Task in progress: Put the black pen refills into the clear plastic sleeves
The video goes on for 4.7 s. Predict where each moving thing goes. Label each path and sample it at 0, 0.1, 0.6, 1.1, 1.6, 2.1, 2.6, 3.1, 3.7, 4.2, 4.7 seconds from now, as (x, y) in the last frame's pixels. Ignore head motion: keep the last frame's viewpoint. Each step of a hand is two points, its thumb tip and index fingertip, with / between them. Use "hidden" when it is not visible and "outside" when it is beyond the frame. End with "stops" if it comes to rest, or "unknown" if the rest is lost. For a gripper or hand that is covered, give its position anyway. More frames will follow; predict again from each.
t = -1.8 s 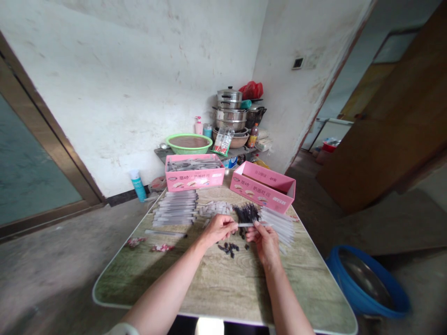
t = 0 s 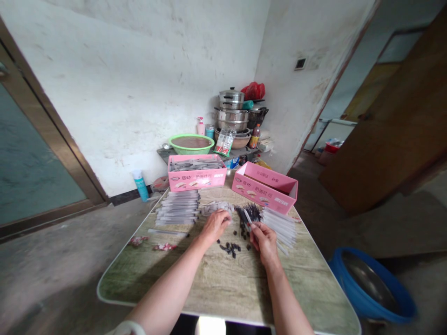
clear plastic pen sleeve: (249, 220) (247, 221) (239, 226) (239, 226) (239, 226) (239, 223) (199, 191) (156, 198) hidden hidden hidden
clear plastic pen sleeve: hidden hidden hidden hidden hidden hidden hidden hidden (270, 235) (269, 233) (259, 237)
left hand: (229, 223)/(232, 222) (228, 219)/(231, 218) (230, 215)/(232, 214) (233, 218)/(236, 215) (235, 215)/(237, 213) (238, 217)/(240, 209) (203, 198)/(199, 192) (166, 203)/(162, 198) (215, 210)/(219, 205) (206, 207)/(210, 204) (225, 224)/(230, 224)
right hand: (252, 224)/(249, 226) (250, 225)/(247, 225) (243, 231)/(239, 230) (242, 231)/(239, 230) (241, 231)/(237, 233) (243, 228)/(242, 238) (248, 227)/(246, 226) (250, 227)/(247, 227) (282, 226)/(277, 229) (270, 235)/(271, 237) (263, 224)/(263, 232)

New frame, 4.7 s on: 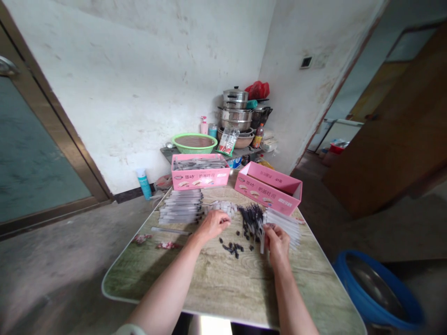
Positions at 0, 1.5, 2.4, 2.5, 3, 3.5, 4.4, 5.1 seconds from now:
clear plastic pen sleeve: (263, 238) (264, 234) (263, 234) (263, 234) (261, 234) (260, 233) (279, 227) (277, 226)
black pen refill: hidden hidden hidden (234, 218) (230, 213) (225, 208) (242, 217) (248, 222)
left hand: (229, 224)/(233, 224) (239, 232)/(238, 230) (232, 224)/(232, 223) (229, 221)/(230, 222) (227, 214)/(230, 215) (223, 210)/(226, 211) (232, 216)/(230, 213) (234, 218)/(231, 215)
right hand: (266, 225)/(267, 233) (270, 223)/(270, 226) (268, 223)/(268, 228) (268, 223)/(267, 228) (266, 223)/(266, 227) (265, 223)/(265, 227) (282, 227)/(286, 232) (278, 227)/(281, 230)

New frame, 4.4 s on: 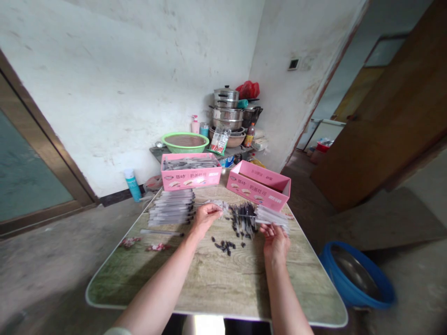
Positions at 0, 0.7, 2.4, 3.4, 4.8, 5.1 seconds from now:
clear plastic pen sleeve: (269, 222) (267, 222) (257, 222) (250, 222) stops
black pen refill: (234, 215) (240, 219) (249, 222) hidden hidden hidden
right hand: (272, 223)/(275, 227) (268, 223)/(271, 226) (260, 223)/(260, 224) (254, 221)/(256, 224) stops

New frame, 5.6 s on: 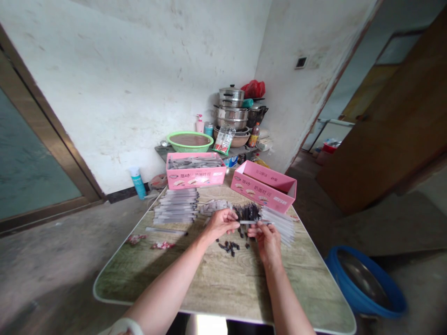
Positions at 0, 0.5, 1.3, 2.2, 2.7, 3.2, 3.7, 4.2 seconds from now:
clear plastic pen sleeve: (254, 222) (253, 222) (253, 223) (243, 216) (236, 233) (252, 218) (257, 221) (257, 225)
left hand: (241, 223)/(237, 222) (240, 222)/(237, 222) (241, 224)/(236, 223) (221, 204)/(221, 205) (226, 209)/(227, 210) (212, 226)/(213, 224) (221, 226)/(224, 227) (230, 215)/(229, 214)
right hand: (258, 222)/(258, 225) (257, 222)/(258, 225) (257, 222)/(257, 225) (256, 222)/(256, 220) (239, 232)/(240, 240) (253, 223)/(252, 226) (252, 225)/(252, 224) (253, 224)/(251, 222)

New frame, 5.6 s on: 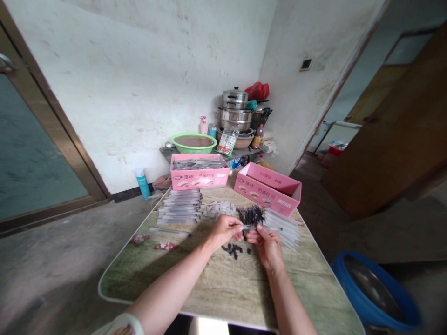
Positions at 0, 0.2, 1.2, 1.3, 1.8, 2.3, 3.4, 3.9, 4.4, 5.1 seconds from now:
clear plastic pen sleeve: (257, 227) (258, 227) (168, 199) (161, 197) hidden hidden hidden hidden hidden hidden
clear plastic pen sleeve: hidden hidden hidden hidden hidden hidden (274, 231) (270, 231) (258, 232) (265, 222)
black pen refill: hidden hidden hidden hidden hidden hidden hidden (242, 226) (227, 208) (238, 213)
right hand: (257, 225)/(254, 231) (257, 225)/(255, 230) (257, 225)/(253, 224) (259, 225)/(254, 223) (267, 224)/(263, 222) (279, 229)/(277, 228) (270, 229)/(271, 232) (267, 227)/(265, 231) (261, 225)/(260, 226) (273, 226)/(275, 227)

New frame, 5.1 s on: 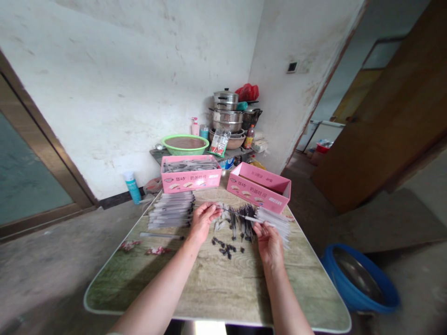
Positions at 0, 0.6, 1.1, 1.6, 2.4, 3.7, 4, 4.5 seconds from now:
clear plastic pen sleeve: (257, 221) (255, 221) (257, 221) (258, 222) (252, 223) (245, 223) stops
left hand: (216, 206)/(216, 205) (226, 214)/(227, 213) (215, 213)/(218, 212) (222, 224)/(225, 222) (232, 232)/(231, 230) (232, 222)/(230, 221) stops
right hand: (264, 223)/(266, 224) (260, 223)/(262, 223) (263, 225)/(265, 226) (263, 225)/(264, 225) (259, 225)/(259, 225) (253, 225)/(256, 225) stops

